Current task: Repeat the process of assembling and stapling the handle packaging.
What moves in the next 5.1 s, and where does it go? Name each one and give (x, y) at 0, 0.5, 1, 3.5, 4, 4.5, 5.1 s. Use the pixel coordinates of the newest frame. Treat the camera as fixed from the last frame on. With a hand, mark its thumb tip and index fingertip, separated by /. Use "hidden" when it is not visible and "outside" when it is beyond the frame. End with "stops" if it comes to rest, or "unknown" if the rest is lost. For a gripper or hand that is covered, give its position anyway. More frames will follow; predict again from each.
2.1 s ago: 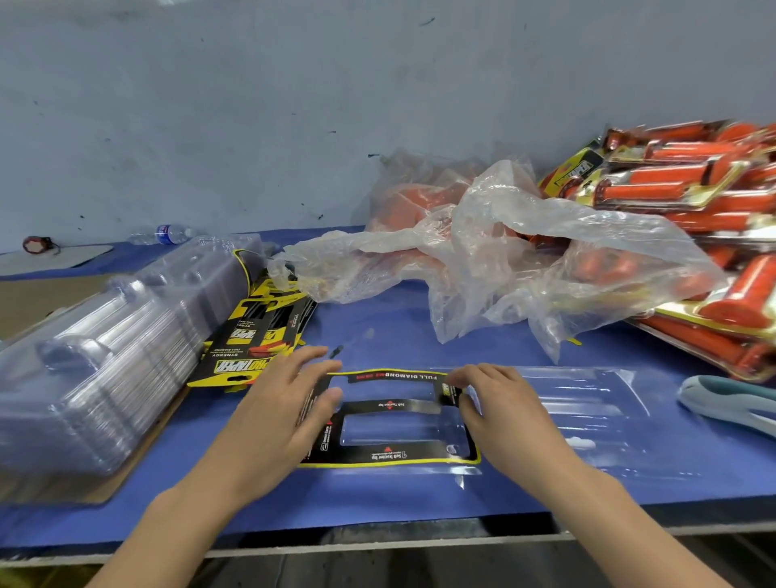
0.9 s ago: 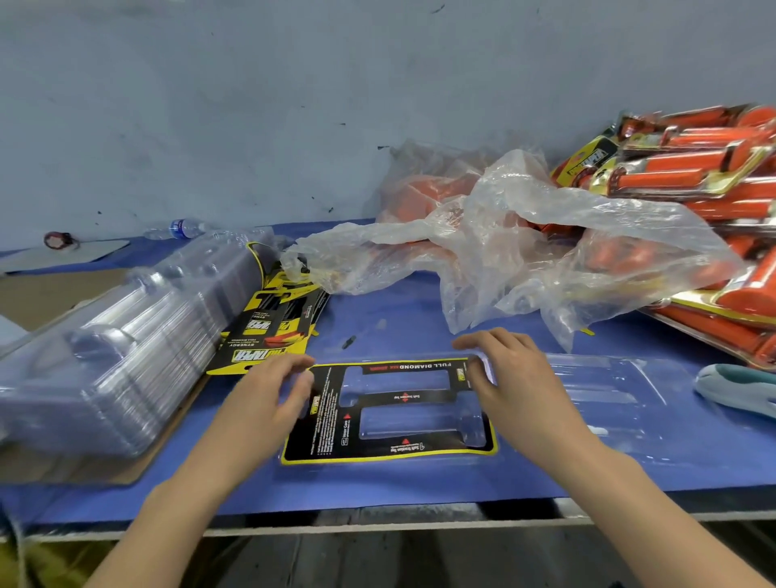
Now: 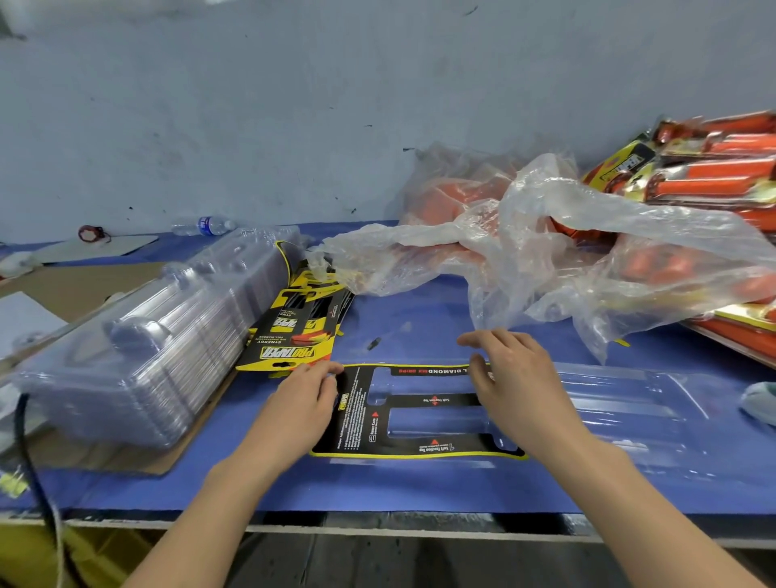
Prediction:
left hand: (331, 372)/(344, 367) (345, 320)/(355, 303) (570, 273)/(598, 273) unknown
right hand: (478, 355)/(461, 338) (547, 303)/(526, 293) (610, 276)/(598, 258) (433, 288)/(442, 280) unknown

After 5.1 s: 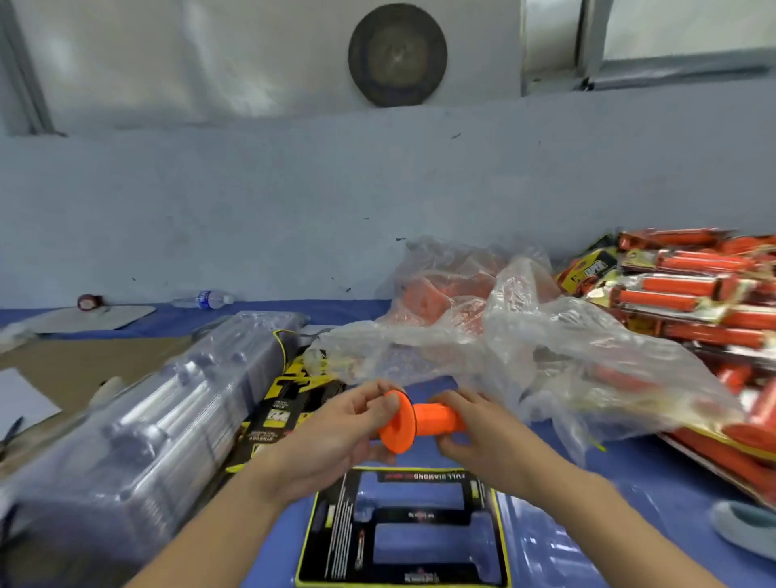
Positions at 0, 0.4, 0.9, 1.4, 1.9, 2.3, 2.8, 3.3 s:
orange handlebar grip: (420, 421) (481, 445) (455, 421) (461, 436) (435, 441) (407, 460) (416, 492) (414, 500)
left hand: (404, 399)/(411, 403) (463, 408)/(454, 397) (451, 429)/(444, 420) (447, 453)/(442, 439) (419, 434)/(409, 437) (368, 437)/(361, 473) (376, 462)/(366, 496) (376, 453)/(356, 473)
right hand: (437, 437)/(424, 410) (468, 467)/(459, 418) (446, 437)/(451, 401) (448, 454)/(462, 420) (434, 455)/(436, 410) (486, 451)/(474, 429) (481, 469)/(473, 449) (481, 466)/(471, 449)

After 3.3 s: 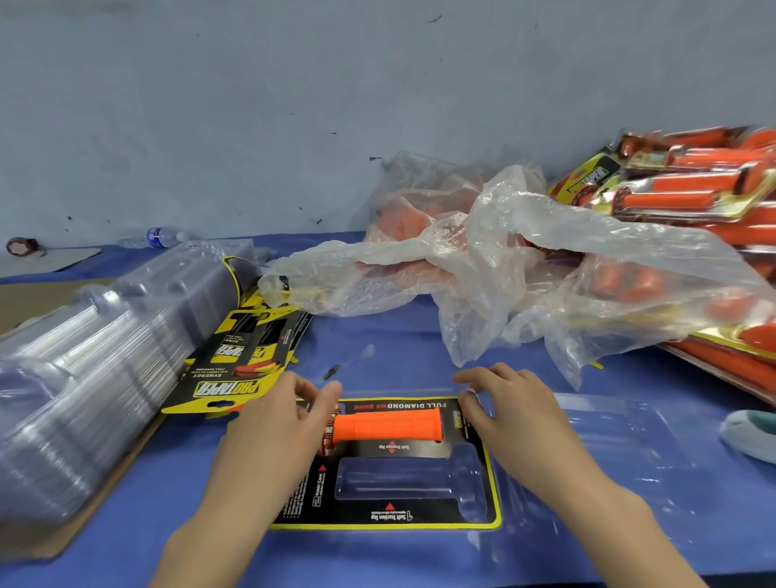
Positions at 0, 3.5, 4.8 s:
orange handlebar grip: hidden (585, 257) (389, 299)
left hand: (335, 377)/(314, 402) (582, 267)/(571, 249) (352, 309)/(354, 288)
right hand: (462, 386)/(452, 369) (609, 285)/(612, 244) (420, 330)/(441, 267)

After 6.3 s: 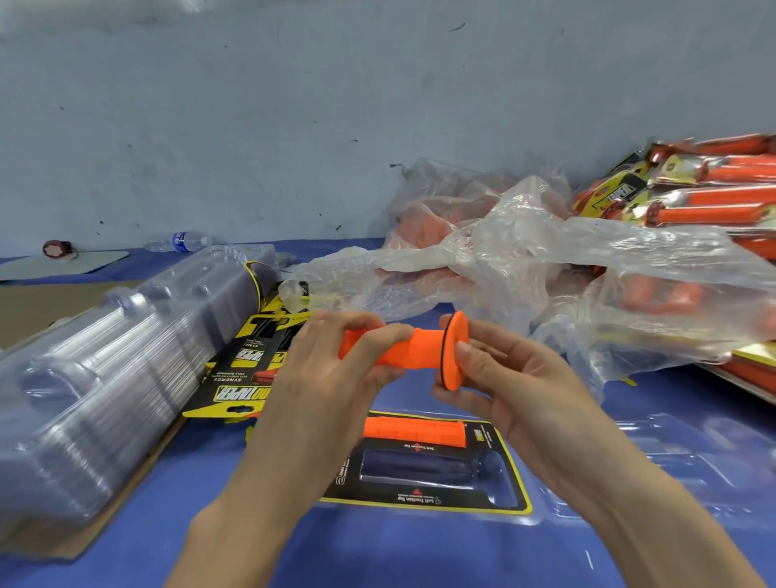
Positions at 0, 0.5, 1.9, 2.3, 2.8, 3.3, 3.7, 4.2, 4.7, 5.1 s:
clear plastic clamshell pack: (515, 467) (515, 467) (509, 471) (509, 464) (438, 467) (386, 458) (386, 447) (429, 450) (426, 475) (424, 484)
black and yellow insert card: (406, 461) (406, 461) (405, 462) (409, 456) (398, 459) (392, 461) (388, 446) (426, 445) (425, 471) (424, 479)
orange handlebar grip: (410, 430) (410, 430) (410, 430) (413, 426) (407, 431) (409, 433) (411, 427) (437, 423) (430, 437) (410, 439)
orange handlebar grip: (410, 348) (410, 363) (440, 486) (440, 482) (428, 491) (428, 496) (435, 485) (470, 475) (483, 473) (467, 452)
left hand: (396, 362)/(403, 324) (390, 378)/(399, 342) (294, 434)/(300, 464) (301, 453)/(299, 457) (294, 450)/(293, 456) (297, 448)/(290, 482) (422, 546)/(424, 514) (370, 488)/(351, 496) (380, 554)/(370, 562) (318, 501)/(354, 499)
right hand: (463, 350)/(435, 327) (506, 359)/(468, 317) (549, 435)/(509, 400) (633, 547)/(651, 538) (578, 516)/(589, 490) (521, 538)/(481, 519) (521, 518)/(480, 505) (544, 505)/(533, 499) (533, 501)/(532, 499) (549, 472)/(493, 457)

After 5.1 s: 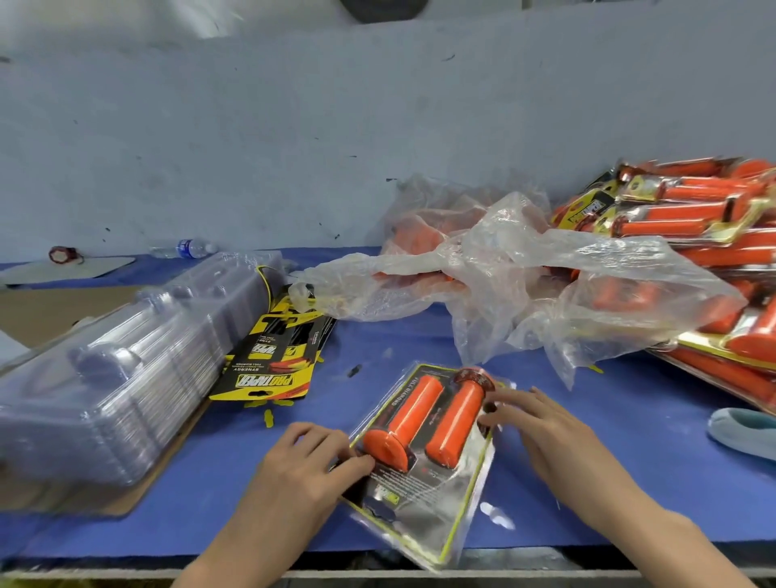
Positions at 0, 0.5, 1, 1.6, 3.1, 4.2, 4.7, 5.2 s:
clear plastic clamshell pack: (422, 455) (461, 453) (473, 427) (470, 420) (444, 425) (465, 415) (468, 423) (446, 419)
black and yellow insert card: (421, 455) (461, 453) (473, 427) (470, 423) (444, 425) (464, 415) (466, 423) (446, 419)
orange handlebar grip: (409, 418) (426, 428) (454, 434) (453, 441) (413, 420) (441, 422) (444, 428) (435, 440)
orange handlebar grip: (458, 419) (460, 406) (435, 393) (425, 407) (462, 423) (485, 412) (483, 412) (459, 406)
left hand: (336, 459)/(365, 458) (402, 481)/(414, 466) (396, 439)/(392, 444) (408, 477)/(399, 476) (400, 470)/(398, 464) (430, 471)/(420, 470) (450, 491)/(410, 483) (464, 504)/(443, 500)
right hand: (526, 437)/(479, 424) (488, 425)/(479, 433) (480, 362)/(464, 347) (453, 463)/(460, 475) (549, 464)/(491, 442) (464, 491)/(462, 481) (458, 486)/(467, 493) (475, 493)/(474, 499)

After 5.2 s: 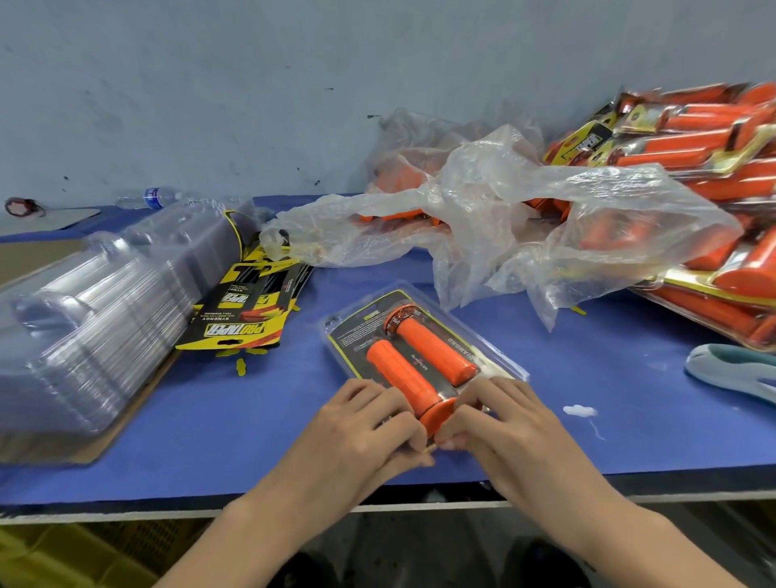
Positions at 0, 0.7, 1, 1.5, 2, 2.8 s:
clear plastic clamshell pack: (418, 361) (423, 356) (430, 356) (435, 354) (427, 360) (412, 350)
black and yellow insert card: (418, 361) (423, 357) (430, 356) (432, 354) (427, 360) (410, 351)
orange handlebar grip: (406, 382) (432, 339) (438, 334) (442, 337) (437, 340) (426, 333)
orange handlebar grip: (432, 348) (452, 373) (462, 369) (456, 369) (447, 374) (443, 370)
left hand: (434, 443)/(413, 439) (364, 381)/(359, 387) (355, 386)/(344, 393) (376, 391)/(377, 386) (374, 382)/(367, 390) (424, 396)/(433, 390)
right hand: (446, 432)/(445, 438) (518, 402)/(533, 401) (527, 396)/(543, 391) (451, 385)/(450, 386) (467, 396)/(490, 395) (498, 408)/(505, 410)

